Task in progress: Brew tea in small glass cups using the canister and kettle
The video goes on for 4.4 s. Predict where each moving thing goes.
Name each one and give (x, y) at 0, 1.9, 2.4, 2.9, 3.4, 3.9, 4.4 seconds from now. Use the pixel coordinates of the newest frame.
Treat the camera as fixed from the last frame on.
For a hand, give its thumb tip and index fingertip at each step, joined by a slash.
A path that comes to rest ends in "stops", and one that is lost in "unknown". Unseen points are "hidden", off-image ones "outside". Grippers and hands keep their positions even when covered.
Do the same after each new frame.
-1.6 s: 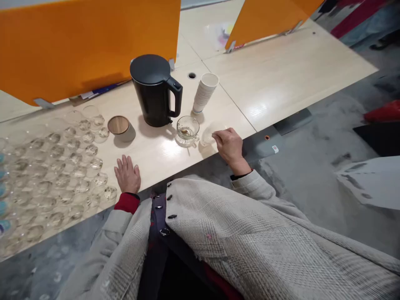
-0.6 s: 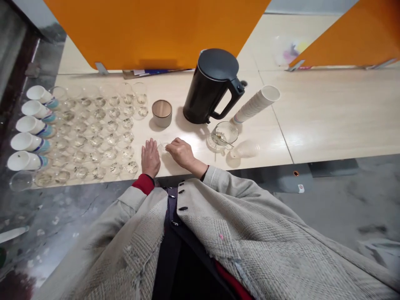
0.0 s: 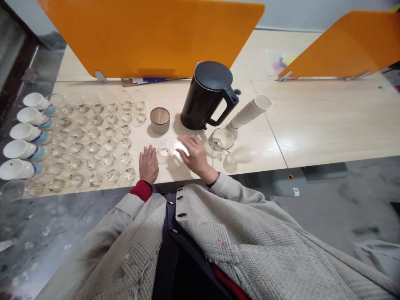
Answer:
round tea canister: (160, 123) (160, 123) (160, 123) (161, 121) (165, 122) (167, 125) (190, 137)
round wooden lid: (159, 116) (159, 116) (159, 116) (161, 115) (165, 117) (169, 117) (191, 132)
black electric kettle: (206, 96) hidden (215, 95) stops
left hand: (155, 158)/(155, 149) (156, 158)/(156, 150) (156, 158)/(158, 149) (156, 158)/(159, 150) (157, 160)/(161, 152) (158, 159)/(159, 150) (166, 159)/(159, 148)

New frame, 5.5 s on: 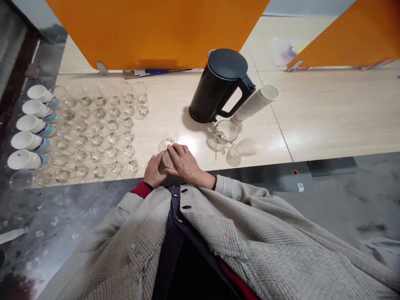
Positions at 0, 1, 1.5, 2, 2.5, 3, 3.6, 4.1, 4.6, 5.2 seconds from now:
round wooden lid: (170, 158) (202, 152) stops
long gold spoon: (225, 140) (225, 140) (225, 140) (226, 138) (229, 136) (205, 150) (179, 163) stops
right hand: (164, 170)/(166, 147) (193, 156)/(201, 140) (210, 156)/(215, 151) (226, 143)/(229, 139) (237, 140)/(232, 137) (234, 150)/(225, 150) (185, 166)/(178, 165) (183, 167)/(177, 167) (189, 162)/(183, 161) (186, 166)/(181, 168)

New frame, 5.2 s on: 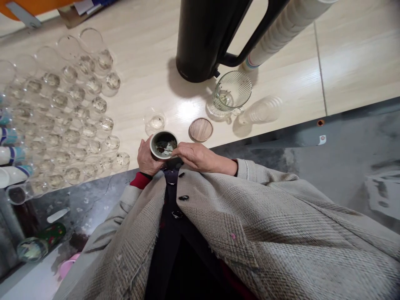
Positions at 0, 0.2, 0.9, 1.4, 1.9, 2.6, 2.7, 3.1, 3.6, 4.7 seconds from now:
round wooden lid: (201, 130) (201, 130) (201, 130) (201, 130) (201, 130) (201, 130) (201, 130) (201, 130) (198, 131) (160, 146)
long gold spoon: (169, 151) (171, 150) (177, 134) (159, 128) (157, 125) (238, 91) (237, 95) (230, 103) (225, 106) (225, 106)
right hand: (178, 156)/(173, 159) (181, 152)/(175, 154) (202, 124)/(196, 128) (178, 134)/(168, 136) (175, 135)/(164, 134) (257, 106)/(247, 101) (251, 104)/(241, 101) (235, 107)/(235, 101) (197, 138)/(203, 122) (158, 163)/(152, 137)

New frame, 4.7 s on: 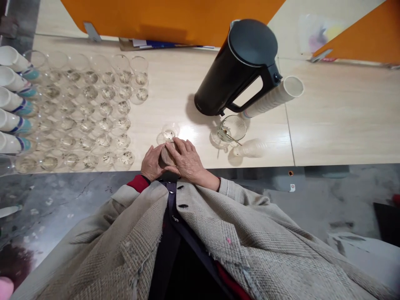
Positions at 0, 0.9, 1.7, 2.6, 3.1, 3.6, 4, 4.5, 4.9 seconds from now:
small clear cup: (170, 132) (170, 132) (170, 132) (171, 141) stops
round tea canister: (168, 158) (197, 108) (172, 104) stops
round wooden lid: (169, 153) (198, 103) (173, 95) stops
black electric kettle: (234, 68) (234, 68) (234, 68) (234, 68) (234, 68) (229, 77) (225, 85) (218, 108) (217, 120)
left hand: (172, 165)/(164, 145) (174, 168)/(168, 148) (173, 167)/(168, 147) (168, 159)/(163, 141) stops
right hand: (162, 168)/(164, 144) (186, 115)/(198, 85) (173, 104)/(180, 88) (174, 130)/(169, 129) (262, 89)/(275, 73) unknown

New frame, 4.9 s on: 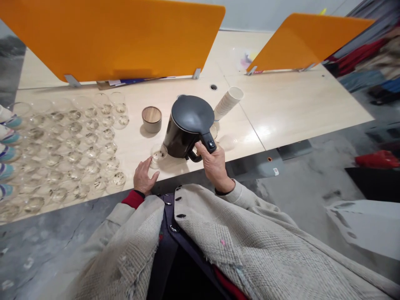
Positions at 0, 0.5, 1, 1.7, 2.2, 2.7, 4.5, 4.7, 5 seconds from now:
black electric kettle: (188, 127) (198, 145) (195, 164) (183, 169) (180, 167) (181, 167) hidden hidden (186, 95)
left hand: (158, 171)/(152, 158) (156, 171)/(150, 158) (179, 185)/(179, 165) (181, 180)/(184, 168) (180, 178)/(184, 169) (180, 176)/(184, 168) (154, 168)/(156, 166) (153, 167)/(155, 165) (150, 166)/(147, 158)
right hand: (196, 141)/(200, 150) (211, 162)/(218, 170) (218, 170)/(232, 176) (194, 159)/(213, 161) (188, 155)/(208, 156) (189, 154)/(209, 156) unknown

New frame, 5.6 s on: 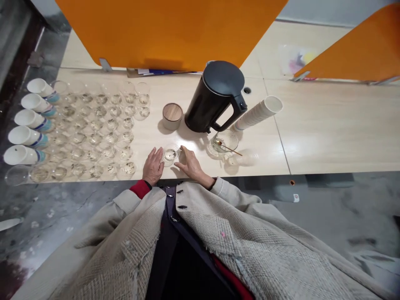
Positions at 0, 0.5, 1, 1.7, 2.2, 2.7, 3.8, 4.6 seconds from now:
left hand: (163, 162)/(164, 149) (163, 162)/(164, 150) (160, 159)/(160, 147) (159, 152)/(158, 141) stops
right hand: (173, 162)/(178, 146) (171, 155)/(172, 142) (182, 152)/(185, 140) stops

